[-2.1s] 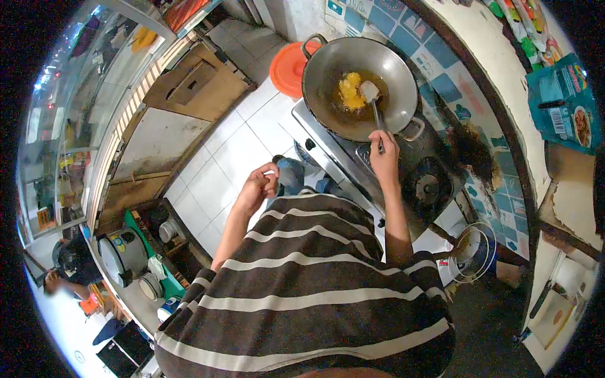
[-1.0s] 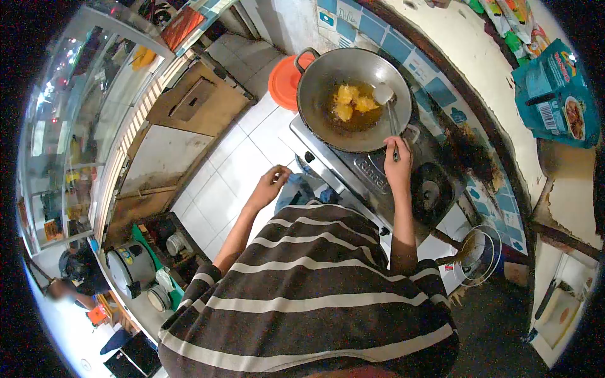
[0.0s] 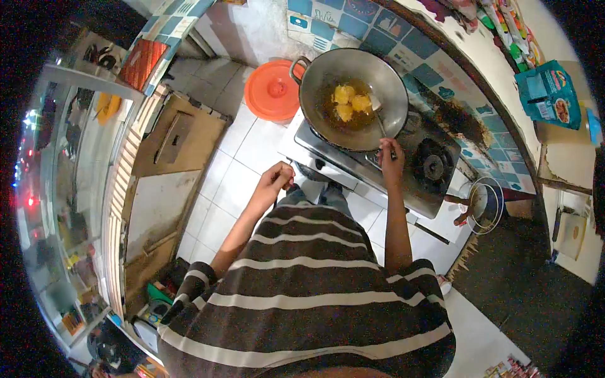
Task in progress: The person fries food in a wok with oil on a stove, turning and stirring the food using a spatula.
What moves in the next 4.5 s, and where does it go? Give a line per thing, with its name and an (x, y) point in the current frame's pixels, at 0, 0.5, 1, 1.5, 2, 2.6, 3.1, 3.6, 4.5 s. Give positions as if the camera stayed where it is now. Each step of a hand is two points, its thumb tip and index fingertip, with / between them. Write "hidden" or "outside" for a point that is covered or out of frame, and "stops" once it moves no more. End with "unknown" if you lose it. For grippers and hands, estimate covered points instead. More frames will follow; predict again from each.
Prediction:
metal spatula: (380, 119) (375, 131) (395, 113) (386, 111) (395, 110) (398, 108) (391, 113) (394, 117) (376, 101)
yellow fried food piece: (361, 103) (361, 103) (361, 103) (362, 95) (374, 91) (365, 92) stops
left hand: (290, 170)/(292, 178) (277, 171)/(280, 178) (312, 168)/(309, 172) (330, 175)/(326, 178) (337, 172)/(334, 173) (332, 174)/(329, 174) (328, 175)/(325, 174) (330, 176)/(328, 177) (322, 181)/(316, 186)
right hand: (386, 141)/(382, 141) (388, 146)/(385, 150) (402, 131)/(399, 130) (402, 121)/(395, 125) (410, 129)/(403, 133) (412, 132)/(408, 135) (406, 125)/(402, 129) (404, 122)/(401, 125) (392, 111)/(389, 116)

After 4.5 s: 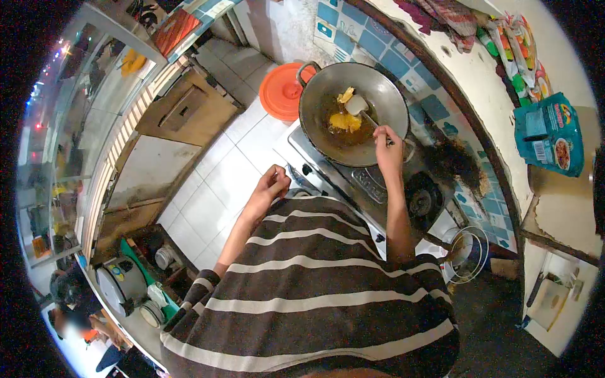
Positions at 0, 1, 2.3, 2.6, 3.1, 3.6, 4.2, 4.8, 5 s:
metal spatula: (366, 116) (364, 127) (363, 126) (364, 124) (367, 125) (379, 116) (375, 129) (386, 127) (386, 129)
right hand: (379, 130)/(376, 134) (381, 131)/(375, 137) (380, 128)/(375, 135) (380, 128)/(376, 135) (379, 128)/(375, 134) (392, 124)/(387, 129) (390, 137)/(385, 143) (394, 136)/(391, 141) (390, 139)/(390, 139)

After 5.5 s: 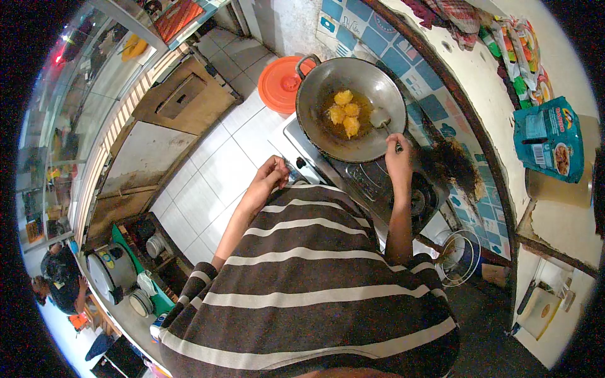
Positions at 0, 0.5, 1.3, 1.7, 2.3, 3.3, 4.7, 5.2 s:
metal spatula: (386, 128) (374, 127) (367, 126) (366, 120) (371, 114) (373, 115) (359, 119) (368, 126)
yellow fried food piece: (352, 111) (352, 111) (340, 105) hidden hidden hidden hidden (359, 127)
left hand: (285, 172)/(284, 171) (285, 170)/(280, 173) (284, 172)/(278, 176) (290, 176)/(281, 180) (279, 179)/(274, 191) (284, 187)/(288, 197) (294, 184)/(290, 186) (296, 186)/(291, 188)
right hand: (391, 137)/(390, 137) (388, 138)/(383, 141) (392, 135)/(386, 144) (389, 132)/(383, 140) (377, 134)/(378, 138) (385, 135)/(384, 137) (374, 132)/(370, 135) (385, 145)/(384, 151)

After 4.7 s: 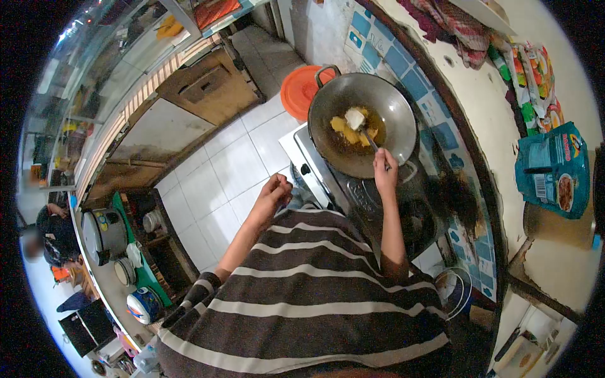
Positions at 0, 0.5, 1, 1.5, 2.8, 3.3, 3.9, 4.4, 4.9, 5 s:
metal spatula: (366, 133) (373, 142) (371, 149) (369, 149) (369, 153) (365, 152) (365, 148) (360, 148) (392, 147) (395, 150)
yellow fried food piece: hidden (364, 141) hidden hidden (355, 139) (351, 133) hidden hidden (360, 131) (360, 131)
right hand: (379, 148)/(375, 151) (386, 163)/(385, 170) (384, 175)/(382, 176) (380, 174)/(377, 180) (385, 173)/(379, 184) (387, 171)/(380, 181) (387, 168)/(380, 179) (379, 179)/(374, 190) (396, 174)/(396, 175) (402, 170)/(403, 168)

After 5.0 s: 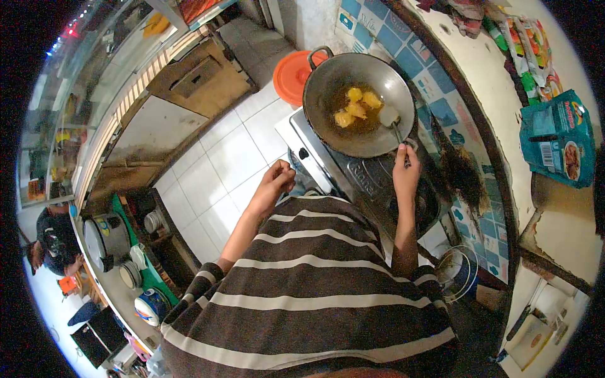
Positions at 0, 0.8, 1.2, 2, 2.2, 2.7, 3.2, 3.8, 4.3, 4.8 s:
metal spatula: (395, 127) (384, 121) (379, 120) (397, 111) (400, 108) (384, 112) (380, 115) (381, 117) (377, 124) (385, 128)
right hand: (403, 146)/(403, 144) (398, 128)/(395, 129) (397, 134)/(389, 134) (402, 140)/(398, 139) (403, 142)/(400, 140) (392, 148)/(390, 146) (391, 144)/(388, 144) (395, 147)/(392, 146) (398, 146)/(391, 149) (400, 148)/(395, 150)

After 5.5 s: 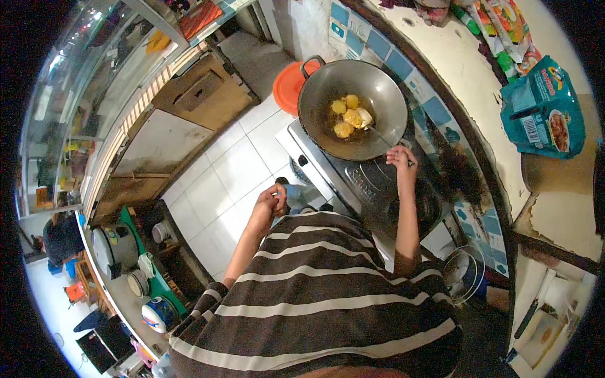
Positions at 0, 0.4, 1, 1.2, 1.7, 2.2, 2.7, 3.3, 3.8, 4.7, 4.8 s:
metal spatula: (375, 131) (389, 128) (396, 124) (389, 118) (365, 115) (355, 109) (365, 117) (371, 128) (364, 141) stops
yellow fried food piece: (353, 118) (369, 114) (361, 119) stops
left hand: (281, 202)/(283, 197) (286, 203)/(290, 196) (289, 209)/(294, 204) (295, 215)/(300, 208) (283, 182)/(290, 177) (246, 139)/(252, 136) (243, 151)/(249, 146) (277, 193)/(284, 190) (279, 214)/(284, 210) (273, 163)/(277, 162) (272, 156)/(275, 158)
right hand: (402, 147)/(393, 150) (411, 147)/(405, 147) (398, 150)/(397, 150) (395, 147)/(394, 147) (369, 145)/(368, 145) (347, 145)/(349, 145) (364, 144)/(368, 144) (376, 140)/(378, 141) (374, 140)/(377, 142) (369, 138)/(371, 140) (368, 137)/(370, 139)

